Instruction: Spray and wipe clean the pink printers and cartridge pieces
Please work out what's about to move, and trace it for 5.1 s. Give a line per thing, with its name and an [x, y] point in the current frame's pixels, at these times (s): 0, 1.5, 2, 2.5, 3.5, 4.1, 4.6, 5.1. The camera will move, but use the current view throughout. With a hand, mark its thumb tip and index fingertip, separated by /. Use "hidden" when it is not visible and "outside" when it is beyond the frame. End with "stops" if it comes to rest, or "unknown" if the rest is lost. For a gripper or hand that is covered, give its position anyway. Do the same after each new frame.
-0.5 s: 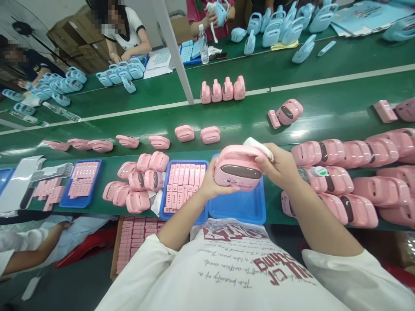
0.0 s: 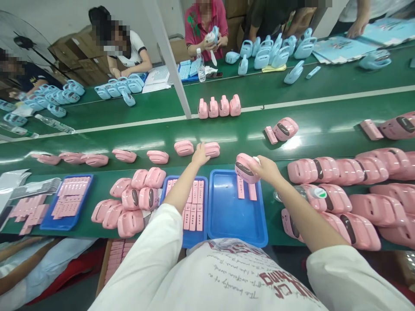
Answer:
white cleaning cloth: [257, 162] [253, 180] [236, 154] [226, 162] hidden [211, 165] [228, 182] [241, 188]
pink printer with handle: [247, 168] [218, 141] stops
pink printer with handle: [209, 149] [174, 204] [159, 216] [166, 214] [97, 244] [93, 234] [95, 234] [96, 233]
pink printer with handle: [184, 148] [184, 148] [184, 148] [184, 148] hidden [170, 173] [185, 187] [199, 192]
pink cartridge piece: [252, 191] [242, 170] [236, 142] [245, 141] stops
left hand: [212, 160]/[209, 147] [170, 209]/[168, 209] [159, 224]/[156, 222] [159, 219]/[160, 220] [94, 248]/[93, 251] [100, 235]/[96, 238] unknown
right hand: [247, 163]/[256, 166] [242, 174]/[246, 177] [221, 145]/[228, 149] [222, 157]/[222, 156] unknown

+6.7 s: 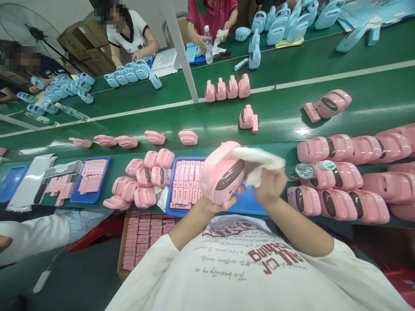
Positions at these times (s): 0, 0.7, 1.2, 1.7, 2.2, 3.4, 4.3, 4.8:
white cleaning cloth: [261, 163] [265, 148] [258, 164] [250, 172] [242, 179] [266, 171] [235, 170] [253, 174]
pink printer with handle: [222, 174] [226, 180] [231, 183] [232, 168] [232, 155] [241, 171] [217, 174] [231, 173]
left hand: [224, 167]/[245, 177] [238, 180]/[255, 201] [234, 173]/[262, 195] [240, 194]/[229, 163] unknown
right hand: [269, 166]/[250, 146] [279, 143]/[260, 150] [245, 155]/[236, 156] unknown

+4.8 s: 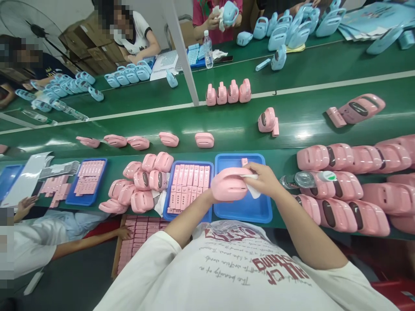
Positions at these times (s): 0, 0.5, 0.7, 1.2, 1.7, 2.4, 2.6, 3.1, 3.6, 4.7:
white cleaning cloth: [253, 183] [245, 140] [231, 125] [215, 129] [246, 178] [234, 131] [241, 140] [228, 185] [208, 154] [219, 154]
pink printer with handle: [230, 184] [240, 138] [229, 128] [216, 125] [227, 122] stops
pink printer with handle: [204, 140] [205, 136] [204, 137] [191, 172] [189, 171] [186, 191] [198, 188] [214, 186] [198, 154] [201, 152]
pink cartridge piece: [244, 162] [244, 162] [244, 162] [244, 162] [240, 163] [232, 126] [239, 123] stops
right hand: [244, 176]/[244, 176] [240, 133]/[243, 137] [227, 122]/[229, 124] [212, 122]/[217, 121] [238, 163]/[240, 162] [231, 131]/[235, 132] [236, 141]/[238, 142] [228, 188]/[224, 186] [203, 154]/[205, 153] [214, 156]/[217, 151]

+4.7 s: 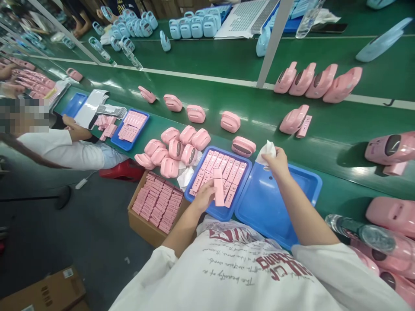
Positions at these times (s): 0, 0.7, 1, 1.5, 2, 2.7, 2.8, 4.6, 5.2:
white cleaning cloth: [266, 153] [295, 182] [327, 193] [342, 254] [340, 252] [348, 265] [348, 263] hidden [303, 210]
pink cartridge piece: [219, 187] [269, 212] [275, 196] hidden hidden [354, 185] [355, 187] [275, 164] [260, 200]
left hand: [219, 187]/[223, 182] [273, 200]/[278, 214] [279, 209]/[274, 193] [345, 185]/[338, 182] [347, 194]/[339, 192] [362, 196]/[353, 181] [366, 198]/[355, 184] [280, 161]/[277, 166] [261, 199]/[266, 198]
right hand: [259, 154]/[263, 149] [313, 195]/[281, 185] [365, 197]/[327, 186] [369, 257]/[346, 243] [357, 252]/[332, 241] [382, 273]/[361, 253] [382, 270]/[362, 252] unknown

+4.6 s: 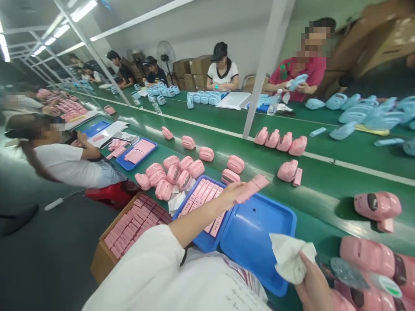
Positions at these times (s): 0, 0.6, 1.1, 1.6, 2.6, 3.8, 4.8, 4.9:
white cleaning cloth: hidden [268, 221] [283, 227] [250, 208] [300, 211] [249, 207] [284, 231] [285, 234]
pink printer with handle: [236, 163] [236, 163] [236, 163] [236, 163] [236, 163] [236, 163] [255, 166] [257, 166]
pink cartridge piece: [252, 188] [233, 200] [242, 206] [261, 195] [261, 201] [266, 194] [285, 209] [284, 211]
left hand: [254, 185]/[254, 191] [231, 195]/[238, 203] [241, 202]/[249, 201] [234, 199]/[261, 204] [255, 192]/[270, 205] [260, 194]/[261, 201] unknown

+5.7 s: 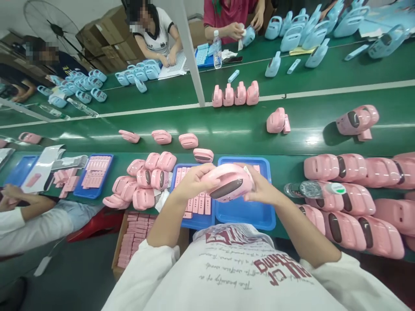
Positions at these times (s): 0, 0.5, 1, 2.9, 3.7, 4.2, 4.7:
white cleaning cloth: [250, 180] [241, 208] [363, 175] [329, 171] [214, 184] [238, 186] [241, 182]
pink printer with handle: [228, 182] [221, 182] [218, 183] [209, 187] [231, 176] [219, 191] [214, 186]
left hand: [221, 179]/[221, 178] [228, 201]/[209, 168] [226, 199]/[218, 175] [216, 206]/[208, 181] [232, 200]/[217, 177] [236, 207]/[215, 177] [229, 207]/[211, 176]
right hand: [243, 193]/[235, 166] [241, 193]/[231, 173] [364, 177]/[360, 183] [336, 172]/[342, 164] [219, 212]/[205, 193] [230, 206]/[224, 181] [238, 209]/[229, 184]

